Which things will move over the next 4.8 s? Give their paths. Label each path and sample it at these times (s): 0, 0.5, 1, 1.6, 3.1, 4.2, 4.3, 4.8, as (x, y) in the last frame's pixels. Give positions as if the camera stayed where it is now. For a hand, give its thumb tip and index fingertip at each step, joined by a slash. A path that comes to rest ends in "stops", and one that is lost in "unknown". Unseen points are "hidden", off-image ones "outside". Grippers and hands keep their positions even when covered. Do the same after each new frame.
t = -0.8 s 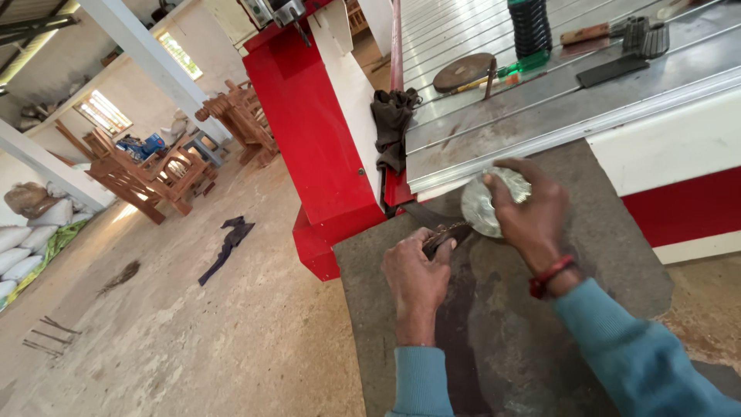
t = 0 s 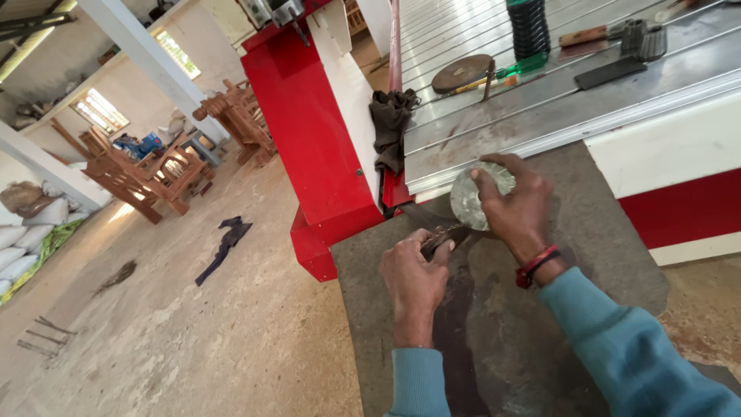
round silver grinding wheel: (484, 196) (499, 211) (538, 191) (509, 234) (500, 222) (505, 215) (495, 205) (496, 205)
right hand: (478, 173)/(488, 161) (493, 185)/(502, 169) (539, 162)/(547, 152) (486, 218)/(484, 204) (478, 209)/(492, 188) (490, 193)/(503, 175) (483, 184)/(498, 167) (482, 184)/(502, 167)

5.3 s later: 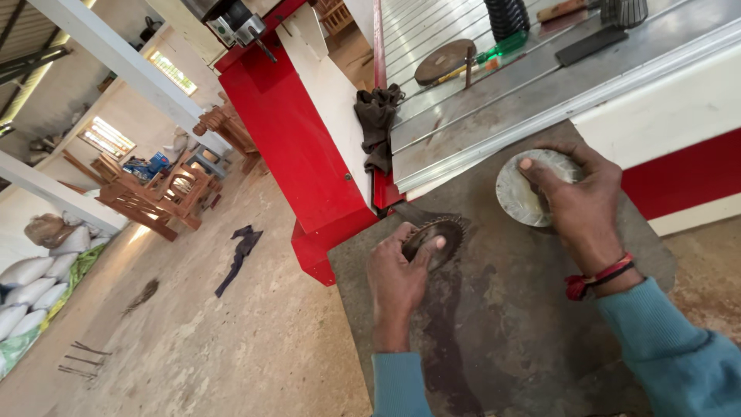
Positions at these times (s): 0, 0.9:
round silver grinding wheel: (538, 188) (520, 209)
small dark circular saw blade: (433, 242) (421, 254)
left hand: (445, 239)/(424, 246) (432, 250)/(419, 241)
right hand: (525, 163)/(535, 149) (502, 188)/(511, 170)

